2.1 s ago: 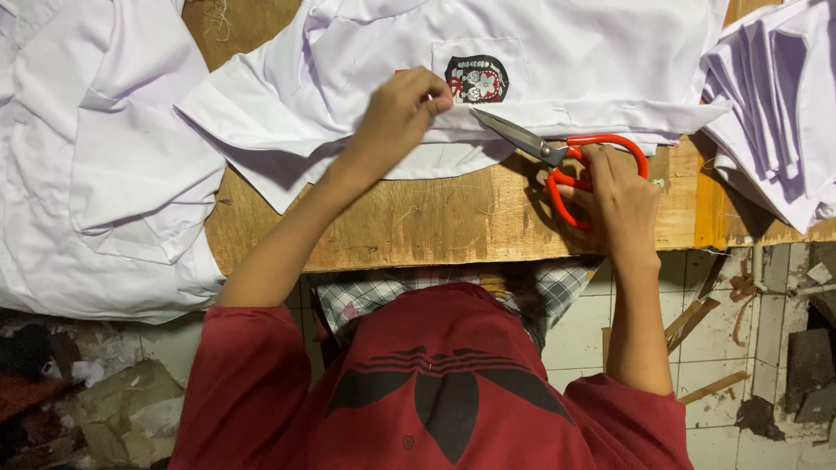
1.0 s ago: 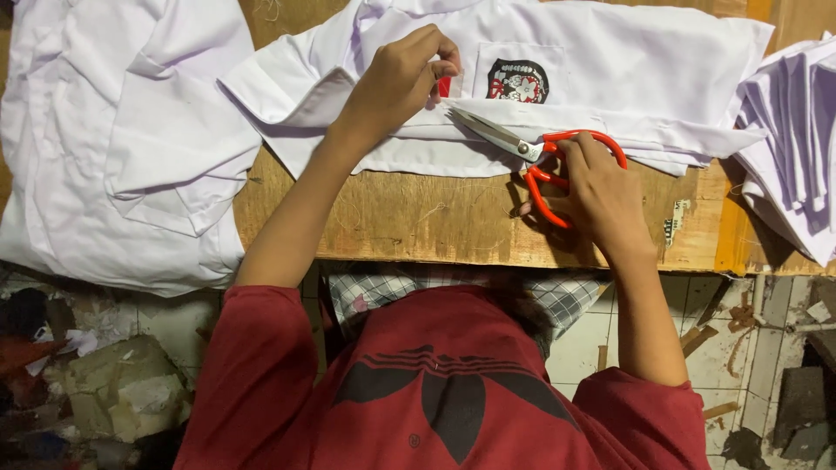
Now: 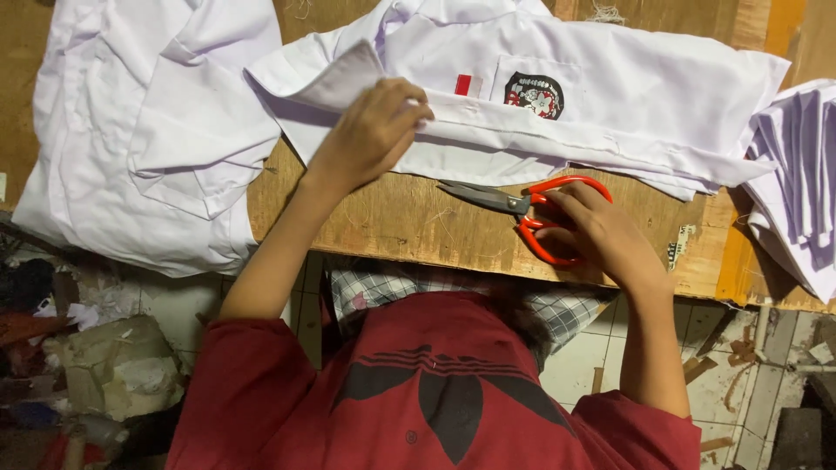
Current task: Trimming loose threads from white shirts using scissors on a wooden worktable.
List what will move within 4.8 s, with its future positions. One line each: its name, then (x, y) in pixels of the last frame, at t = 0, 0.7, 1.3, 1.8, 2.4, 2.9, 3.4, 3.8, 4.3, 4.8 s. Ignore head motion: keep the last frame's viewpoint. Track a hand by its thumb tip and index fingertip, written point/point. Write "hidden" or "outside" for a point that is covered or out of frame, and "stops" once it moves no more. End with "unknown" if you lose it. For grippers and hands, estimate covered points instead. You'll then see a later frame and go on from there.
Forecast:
red-handled scissors: (525, 206) (509, 212) stops
white shirt with badge and flag patch: (516, 99) (520, 101) (516, 105) (515, 99) (522, 101) (525, 114) stops
left hand: (416, 124)/(424, 116) (383, 119)/(377, 82) (382, 116)/(377, 84) (382, 113)/(380, 86) (361, 116)/(338, 116) (361, 136)/(348, 117) (363, 144)/(342, 146) (361, 142)/(337, 150) (368, 157)/(334, 167) (368, 157)/(335, 167)
right hand: (561, 258)/(549, 195) (521, 151)/(506, 141) (452, 211)/(422, 199) (428, 225)/(409, 187) (483, 139)/(484, 134) (483, 142)/(476, 133) (416, 134)/(418, 132) (395, 155)/(395, 147) (410, 143)/(402, 134) (407, 146)/(407, 143)

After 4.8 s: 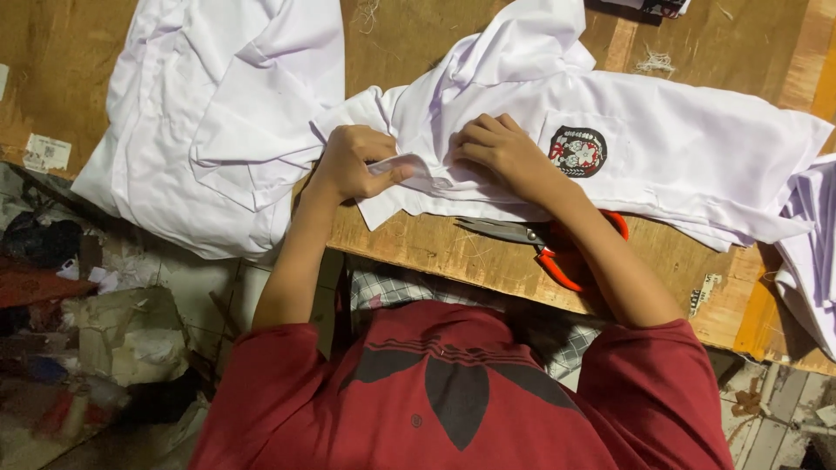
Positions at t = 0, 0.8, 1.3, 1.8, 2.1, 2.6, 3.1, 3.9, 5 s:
red-handled scissors: (541, 236) (541, 236) (541, 236) (541, 236) (541, 236) (541, 236) (541, 240) (592, 218) (576, 219)
left hand: (415, 170)/(382, 175) (410, 144)/(396, 138) (413, 144)/(402, 139) (428, 143)/(430, 152) (444, 167)/(463, 166) (479, 181)/(474, 172) (489, 183)/(483, 176) (501, 170)/(494, 171) (497, 177)/(492, 175)
right hand: (454, 163)/(454, 160) (489, 205)/(475, 197) (501, 183)/(494, 181) (489, 182)/(490, 172) (493, 182)/(493, 169) (506, 178)/(501, 164) (567, 274)/(578, 238) (602, 254)/(630, 220) (596, 249)/(610, 209)

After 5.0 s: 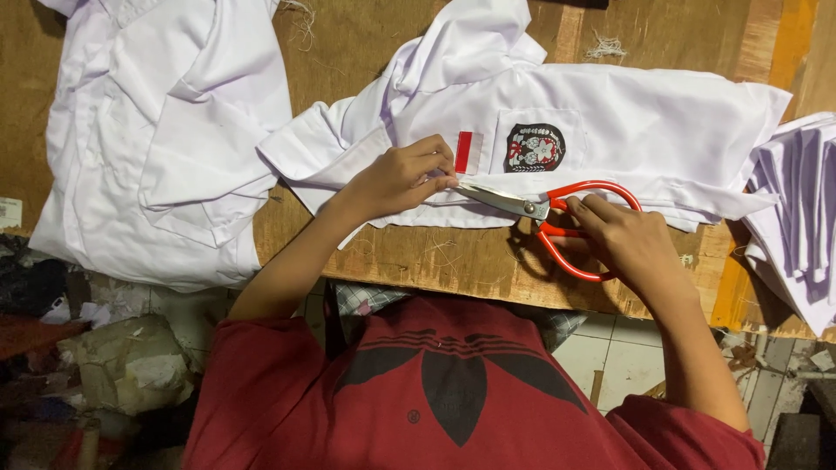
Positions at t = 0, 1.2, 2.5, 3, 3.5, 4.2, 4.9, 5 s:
red-handled scissors: (543, 211) (492, 183) (505, 205) (548, 252) stops
white shirt with badge and flag patch: (522, 149) (521, 146) (521, 146) (521, 146) (520, 145) (520, 142) (534, 123) (533, 123)
left hand: (453, 184)/(449, 182) (385, 141)/(384, 146) (387, 151)/(383, 164) (459, 270)/(464, 261) (403, 192)/(408, 177) (385, 138)/(394, 117) (398, 27)/(399, 34) (402, 31)/(403, 40)
right hand: (564, 241)/(574, 200) (530, 187)/(525, 174) (533, 224)/(540, 198) (570, 276)/(569, 239) (572, 242)/(568, 228) (552, 172)/(538, 141) (713, 71)/(746, 53) (689, 88)/(716, 47)

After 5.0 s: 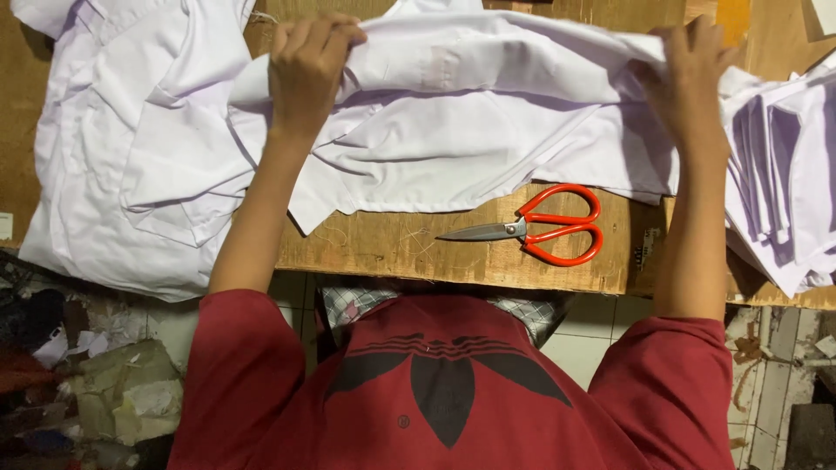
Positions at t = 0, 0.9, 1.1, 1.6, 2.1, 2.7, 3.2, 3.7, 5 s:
white shirt with badge and flag patch: (496, 115) (476, 105) (481, 108) (482, 121) (479, 120) (471, 113) stops
left hand: (357, 30)/(358, 37) (400, 86)/(382, 11) (388, 95)/(382, 64) (375, 119)/(372, 122) (400, 87)/(412, 43) (380, 57)/(376, 57) (436, 184)/(452, 185) (422, 110)/(417, 53) (429, 91)/(427, 50)
right hand: (637, 71)/(655, 30) (489, 90)/(501, 19) (529, 71)/(513, 41) (560, 132)/(524, 112) (464, 115)/(446, 73) (478, 107)/(461, 79) (473, 120)/(467, 101) (473, 145)/(479, 139) (441, 69)/(445, 62)

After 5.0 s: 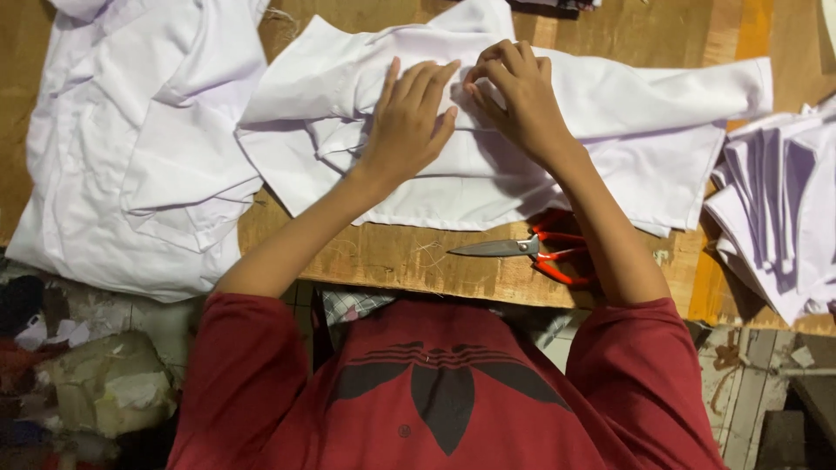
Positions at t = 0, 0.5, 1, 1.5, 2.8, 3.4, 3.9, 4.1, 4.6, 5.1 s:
red-handled scissors: (536, 248) (542, 247) (533, 239) (546, 98) (546, 114) (548, 114) (525, 111) (517, 110) (514, 114) (563, 106)
left hand: (455, 106)/(456, 65) (491, 147)/(476, 146) (506, 248)/(501, 221) (444, 75)/(450, 65) (453, 81)/(453, 72) (448, 74)/(444, 67) (422, 54)/(414, 46) (425, 58)/(413, 51) (426, 60)/(410, 54) (443, 132)/(462, 113)
right hand: (469, 85)/(474, 79) (566, 250)/(560, 230) (567, 272)/(565, 228) (556, 123)/(573, 89) (537, 139)/(571, 108) (543, 136)/(571, 115) (529, 140)/(550, 107) (531, 142)/(538, 104) (525, 131)/(537, 112) (558, 131)/(585, 104)

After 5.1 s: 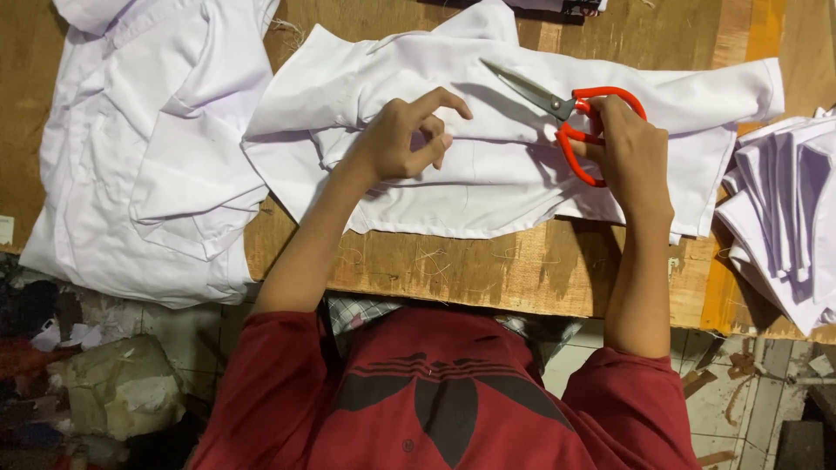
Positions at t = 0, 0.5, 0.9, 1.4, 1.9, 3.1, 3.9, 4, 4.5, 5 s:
red-handled scissors: (568, 111) (588, 105) (565, 109) (570, 117) (542, 131) (612, 115) (575, 132) (575, 133) (572, 127) (570, 126)
white shirt with badge and flag patch: (496, 138) (496, 138) (496, 138) (496, 138) (499, 136) (506, 174) stops
left hand: (445, 139)/(464, 120) (452, 119)/(453, 60) (443, 182)/(459, 147) (452, 242)/(457, 238) (440, 133)/(443, 107) (485, 114)/(491, 118) (467, 88)/(462, 92) (467, 86)/(461, 92) (472, 94)/(466, 99) (473, 97)/(465, 101)
right hand: (563, 136)/(590, 109) (578, 140)/(607, 106) (561, 145)/(585, 108) (600, 124)/(572, 117) (533, 153)/(558, 124) (605, 133)/(631, 101) (571, 149)/(600, 126) (571, 158)/(599, 129) (572, 156)/(596, 127) (570, 150)/(595, 128)

